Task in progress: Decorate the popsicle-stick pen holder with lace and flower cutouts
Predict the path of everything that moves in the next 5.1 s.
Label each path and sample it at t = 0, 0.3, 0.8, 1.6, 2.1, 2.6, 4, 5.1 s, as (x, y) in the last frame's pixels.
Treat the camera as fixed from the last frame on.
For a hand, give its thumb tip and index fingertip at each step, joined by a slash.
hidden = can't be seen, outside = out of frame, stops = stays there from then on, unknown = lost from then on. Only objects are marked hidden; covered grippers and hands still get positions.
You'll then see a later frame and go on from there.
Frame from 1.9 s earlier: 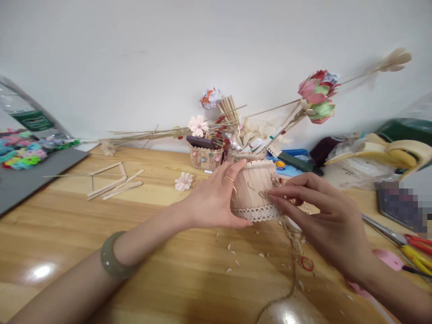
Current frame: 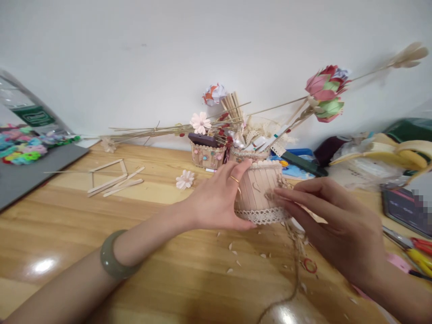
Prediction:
right hand: (287, 198)/(277, 193) (292, 206)/(279, 200) (291, 250)/(281, 247) (237, 241)/(220, 230) (226, 239)/(216, 237) (306, 201)/(280, 191) (280, 198)/(277, 193) (282, 200)/(277, 195)

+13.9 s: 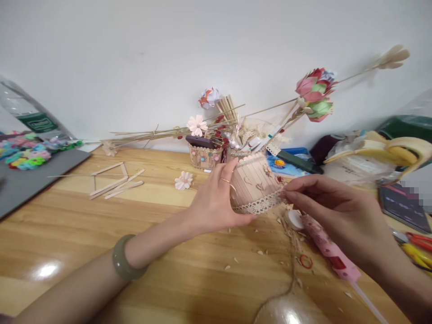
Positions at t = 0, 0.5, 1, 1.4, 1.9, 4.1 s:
lace-trimmed popsicle-stick pen holder: (255, 184) (255, 184) (254, 185) (255, 185) (255, 185) (269, 188)
pink hot glue gun: (333, 252) (333, 252) (333, 252) (333, 252) (333, 252) (362, 255)
tiny dried petal: (276, 198) (279, 190) (268, 187) (266, 187) (268, 187) hidden
left hand: (252, 216)/(239, 159) (252, 216)/(239, 159) (252, 216)/(240, 158) (253, 216)/(241, 158) (253, 216)/(240, 159) (259, 224)/(243, 162)

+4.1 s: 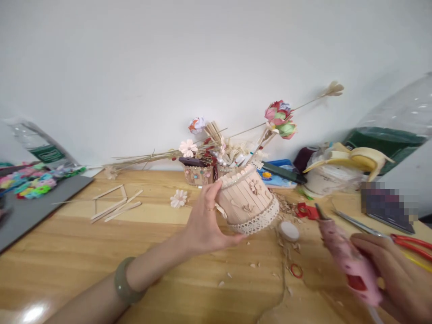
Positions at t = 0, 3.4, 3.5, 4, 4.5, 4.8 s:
lace-trimmed popsicle-stick pen holder: (248, 200) (238, 196) stops
pink hot glue gun: (350, 259) (311, 268) stops
tiny dried petal: hidden hidden hidden hidden (239, 243) (260, 215)
left hand: (245, 235)/(223, 179) (239, 224)/(222, 176) stops
right hand: (347, 266)/(334, 245) (242, 265)/(247, 290) unknown

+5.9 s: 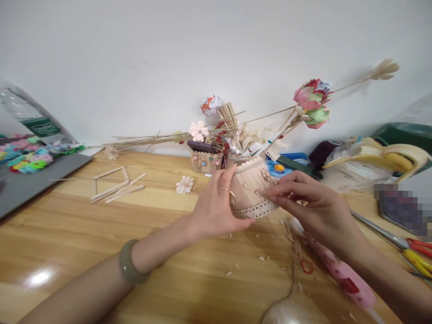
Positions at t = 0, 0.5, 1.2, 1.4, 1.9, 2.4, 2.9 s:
tiny dried petal: (263, 193) (269, 189) (265, 195) (267, 197) (266, 198) stops
right hand: (270, 194)/(265, 193) (274, 194)/(271, 194) (273, 197)/(269, 198) (274, 200)/(272, 198) (270, 198)/(271, 200) (282, 209)/(275, 203) (278, 211)/(269, 202)

